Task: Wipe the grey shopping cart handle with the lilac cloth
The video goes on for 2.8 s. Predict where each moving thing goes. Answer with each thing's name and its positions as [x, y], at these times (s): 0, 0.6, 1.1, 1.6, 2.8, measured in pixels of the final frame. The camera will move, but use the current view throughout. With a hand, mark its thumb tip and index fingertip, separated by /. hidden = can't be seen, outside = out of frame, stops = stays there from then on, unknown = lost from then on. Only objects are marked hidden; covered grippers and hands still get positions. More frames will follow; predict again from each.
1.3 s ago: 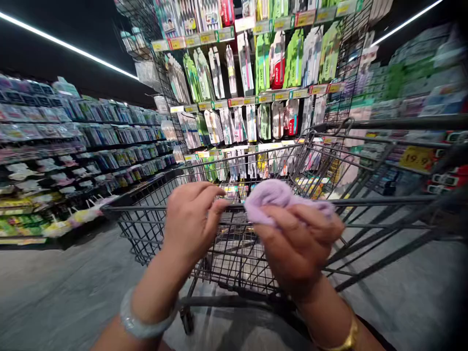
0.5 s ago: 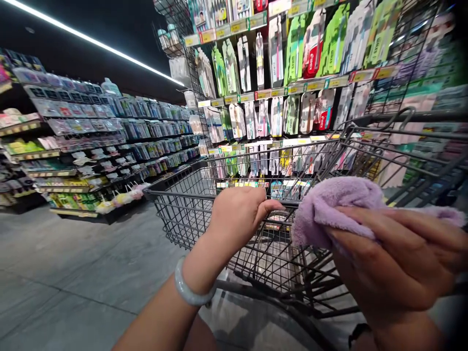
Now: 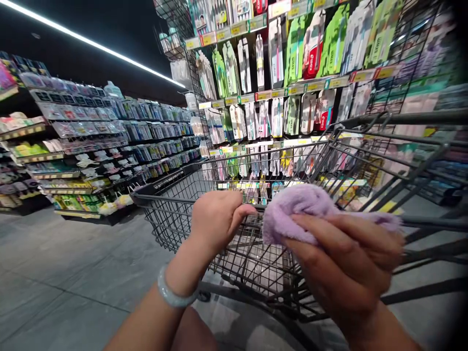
grey wire shopping cart: [256, 229] [237, 222] [236, 217] [227, 221] [203, 198]
lilac cloth: [307, 213] [295, 228] [315, 227] [297, 242] [338, 196]
left hand: [256, 208]/[233, 217] [219, 202]/[210, 210] [262, 210]/[246, 215] [206, 204]/[211, 204] [209, 230]/[187, 199]
right hand: [289, 239]/[283, 238] [282, 261]/[272, 262] [301, 269]/[288, 270] [302, 278]/[291, 287] [320, 196]/[344, 194]

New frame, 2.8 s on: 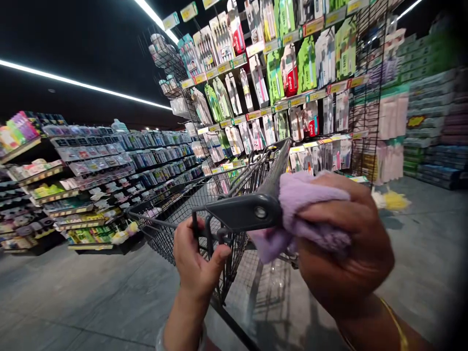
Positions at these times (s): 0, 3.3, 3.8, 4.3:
grey wire shopping cart: [216, 219] [193, 239] [176, 240] [168, 247]
lilac cloth: [303, 213] [238, 165] [229, 166] [221, 172]
left hand: [224, 245]/[202, 221] [74, 299]/[49, 309] unknown
right hand: [295, 212]/[304, 212] [236, 160]/[242, 172] [228, 162]/[237, 171] [220, 164]/[231, 174]

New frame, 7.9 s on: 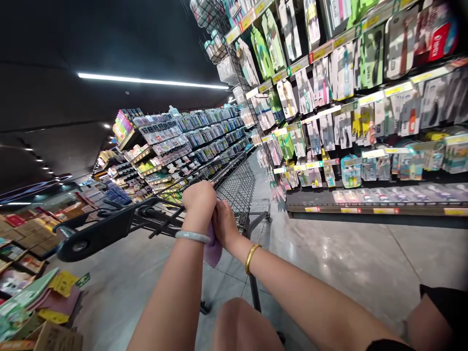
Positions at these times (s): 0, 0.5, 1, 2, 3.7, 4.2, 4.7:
grey wire shopping cart: [212, 210] [206, 205] [198, 218] [203, 233] [275, 209] [319, 184] hidden
lilac cloth: [213, 244] [210, 241] [206, 240] [255, 224] [379, 201] [400, 161] [420, 159]
left hand: [211, 184]/[207, 192] [199, 193]/[193, 204] [175, 216]/[167, 227] [230, 200]/[223, 186] [334, 173]/[315, 189] [374, 158]/[357, 175] unknown
right hand: [215, 208]/[211, 207] [208, 219]/[205, 217] [208, 241]/[204, 238] [256, 223]/[251, 221] [393, 202]/[389, 196] [405, 171]/[406, 161] [443, 141]/[424, 137]

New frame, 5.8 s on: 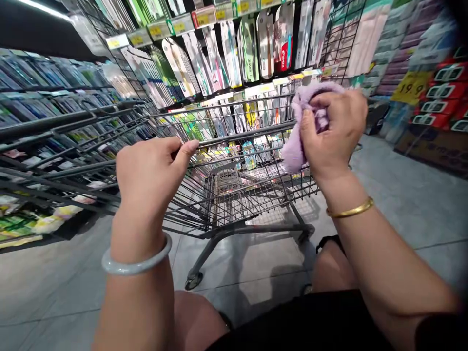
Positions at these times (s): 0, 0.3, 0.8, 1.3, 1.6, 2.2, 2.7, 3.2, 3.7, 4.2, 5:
grey wire shopping cart: [227, 175] [232, 176] [235, 172] [228, 162] [228, 162] [234, 175] [229, 183] stops
lilac cloth: [307, 122] [302, 121] [278, 131] [262, 139] [237, 146] [155, 145] [191, 157] [137, 169] [84, 189] [107, 197] [181, 214]
left hand: [199, 144]/[188, 163] [203, 143]/[186, 164] [208, 142]/[191, 163] [275, 178]/[251, 117] [253, 157]/[260, 119] [173, 142]/[165, 129] [199, 157]/[199, 141] [157, 171]/[143, 165] [114, 194]/[103, 183] [133, 201]/[132, 194] [195, 216]/[198, 212]
right hand: [301, 117]/[304, 108] [290, 131]/[301, 111] [283, 137]/[280, 124] [264, 137]/[255, 124] [259, 135]/[230, 119] [274, 134]/[273, 132] [277, 136]/[275, 132] [270, 140]/[271, 136] [270, 139]/[271, 136] [269, 140]/[268, 135] [269, 135]/[267, 133]

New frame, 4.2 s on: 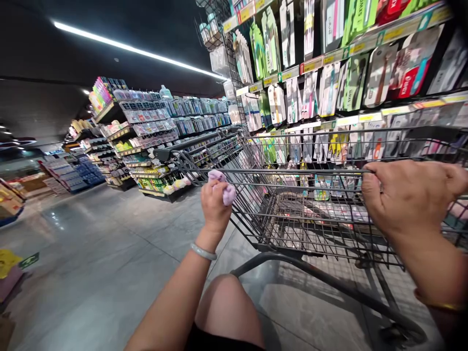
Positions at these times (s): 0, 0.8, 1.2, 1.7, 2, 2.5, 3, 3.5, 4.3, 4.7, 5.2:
grey wire shopping cart: [307, 205] [307, 204] [308, 204] [314, 201] [322, 200] [324, 192] [327, 200] [332, 199] [319, 196] [313, 196] [310, 194]
lilac cloth: [222, 187] [255, 215] [265, 202] [294, 205] [310, 213] [347, 201] [371, 218] [436, 211] [443, 214] [342, 233] [336, 242]
left hand: [232, 194]/[234, 190] [265, 222]/[269, 220] [276, 204]/[279, 201] [294, 203]/[296, 199] [308, 215]/[316, 207] [374, 209]/[371, 196] [338, 186]/[326, 162] [336, 186]/[322, 163] [331, 221]/[320, 215] [324, 220]/[317, 221] [319, 220]/[317, 222]
right hand: [367, 179]/[365, 172] [368, 174]/[364, 170] [365, 175]/[364, 172] [368, 176]/[361, 169] [366, 173]/[360, 165] [346, 225]/[357, 196] [370, 221]/[363, 217] [431, 219]/[420, 213] [438, 222]/[429, 216] [334, 241]/[326, 237] [319, 249]/[312, 247]

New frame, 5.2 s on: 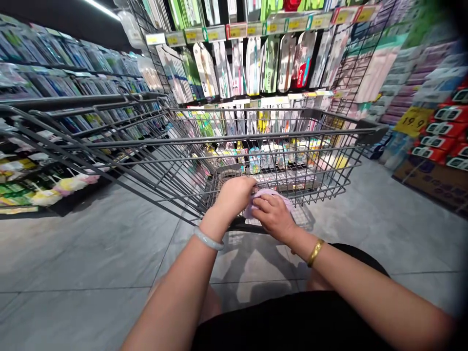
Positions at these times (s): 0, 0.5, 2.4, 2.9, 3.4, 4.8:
grey wire shopping cart: [245, 166] [245, 167] [231, 174] [244, 169] [243, 170] [243, 165]
lilac cloth: [267, 202] [267, 199] hidden hidden [262, 195] [285, 187]
left hand: [254, 187]/[253, 190] [253, 188]/[258, 178] [248, 192]/[252, 193] [253, 189]/[251, 191] [255, 186]/[252, 189] [254, 190]/[246, 192]

